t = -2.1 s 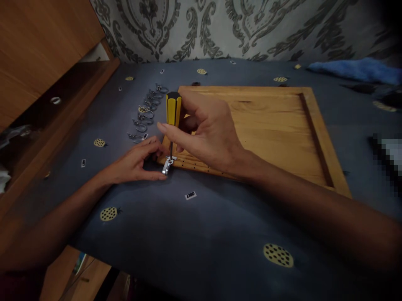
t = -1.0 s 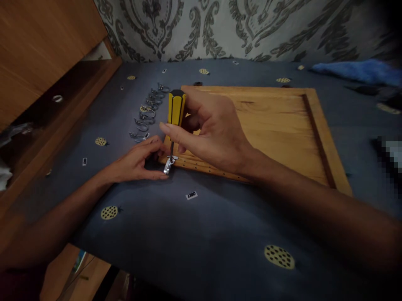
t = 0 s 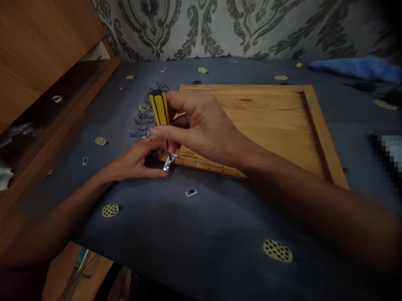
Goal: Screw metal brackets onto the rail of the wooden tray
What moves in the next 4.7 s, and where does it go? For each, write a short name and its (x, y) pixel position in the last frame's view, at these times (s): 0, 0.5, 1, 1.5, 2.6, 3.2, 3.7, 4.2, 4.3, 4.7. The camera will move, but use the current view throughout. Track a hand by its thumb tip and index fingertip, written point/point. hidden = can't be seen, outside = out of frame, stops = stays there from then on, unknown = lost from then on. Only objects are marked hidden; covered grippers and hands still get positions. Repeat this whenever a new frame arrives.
yellow and black screwdriver: (163, 120) (163, 116) (162, 114) (175, 114) (162, 126) (158, 116) (162, 115) (171, 115) (170, 116) (169, 120)
right hand: (145, 131)/(163, 129) (147, 122)/(166, 123) (145, 123)/(162, 123) (156, 117)/(173, 118) (153, 138)/(171, 138) (145, 124)/(163, 119) (149, 120)/(166, 119) (154, 123)/(174, 119) (155, 125)/(173, 121) (155, 128)/(174, 124)

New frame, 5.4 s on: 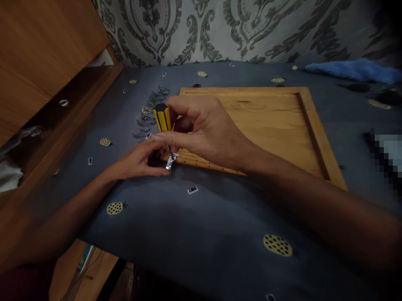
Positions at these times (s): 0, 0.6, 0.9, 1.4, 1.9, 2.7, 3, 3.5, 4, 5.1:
yellow and black screwdriver: (166, 127) (166, 125) (167, 122) (172, 114) (174, 112) (173, 113) (172, 116) (165, 123) (166, 122) (191, 75)
right hand: (148, 135)/(176, 133) (145, 131)/(174, 130) (144, 127)/(179, 125) (152, 114)/(173, 118) (155, 111)/(172, 115) (147, 109)/(176, 120) (147, 115)/(173, 125) (150, 133)/(172, 133) (150, 129)/(171, 130) (166, 79)/(184, 83)

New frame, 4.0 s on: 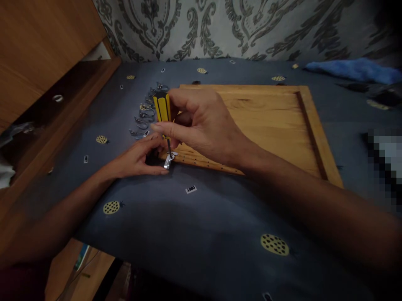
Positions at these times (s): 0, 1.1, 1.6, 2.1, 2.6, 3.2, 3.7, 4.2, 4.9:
yellow and black screwdriver: (165, 119) (191, 68) (179, 102) (176, 111) (169, 122) (164, 127) (164, 121) (164, 119) (166, 115)
right hand: (148, 127)/(169, 127) (164, 73)/(184, 77) (156, 104)/(185, 107) (151, 115)/(177, 117) (152, 127)/(170, 127) (149, 137)/(182, 138) (146, 123)/(184, 129) (144, 122)/(174, 126) (147, 114)/(176, 122)

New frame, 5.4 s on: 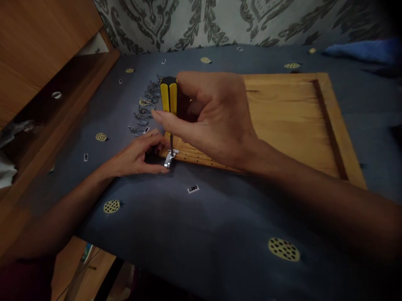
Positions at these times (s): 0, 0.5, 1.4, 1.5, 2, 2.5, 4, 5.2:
yellow and black screwdriver: (170, 109) (167, 115) (178, 91) (176, 98) (178, 95) (177, 99) (173, 109) (170, 115)
right hand: (153, 110)/(185, 117) (147, 119)/(181, 123) (158, 97)/(177, 109) (158, 104)/(174, 113) (158, 101)/(175, 111) (156, 103)/(179, 111) (156, 113)/(177, 120) (148, 124)/(175, 122)

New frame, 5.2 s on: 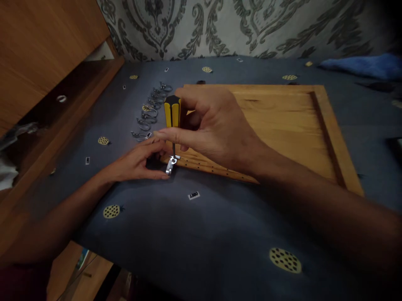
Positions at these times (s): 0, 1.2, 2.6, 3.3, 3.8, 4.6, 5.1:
yellow and black screwdriver: (173, 123) (177, 114) (171, 121) (174, 120) (168, 130) (169, 130) (165, 130)
right hand: (151, 131)/(178, 130) (160, 119)/(183, 118) (154, 128)/(182, 127) (157, 125)/(179, 125) (154, 142)/(169, 131) (161, 143)/(170, 143) (149, 140)/(185, 136)

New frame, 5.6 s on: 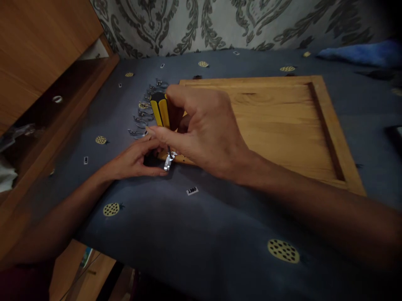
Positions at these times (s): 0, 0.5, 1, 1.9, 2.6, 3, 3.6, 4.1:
yellow and black screwdriver: (163, 121) (166, 114) (170, 113) (163, 123) (158, 125) (160, 121) (157, 124) (166, 105)
right hand: (145, 125)/(172, 125) (147, 118)/(176, 121) (152, 116)/(176, 121) (143, 133)/(159, 127) (141, 133)/(179, 133) (145, 128)/(177, 126) (139, 133)/(172, 131) (143, 114)/(172, 115)

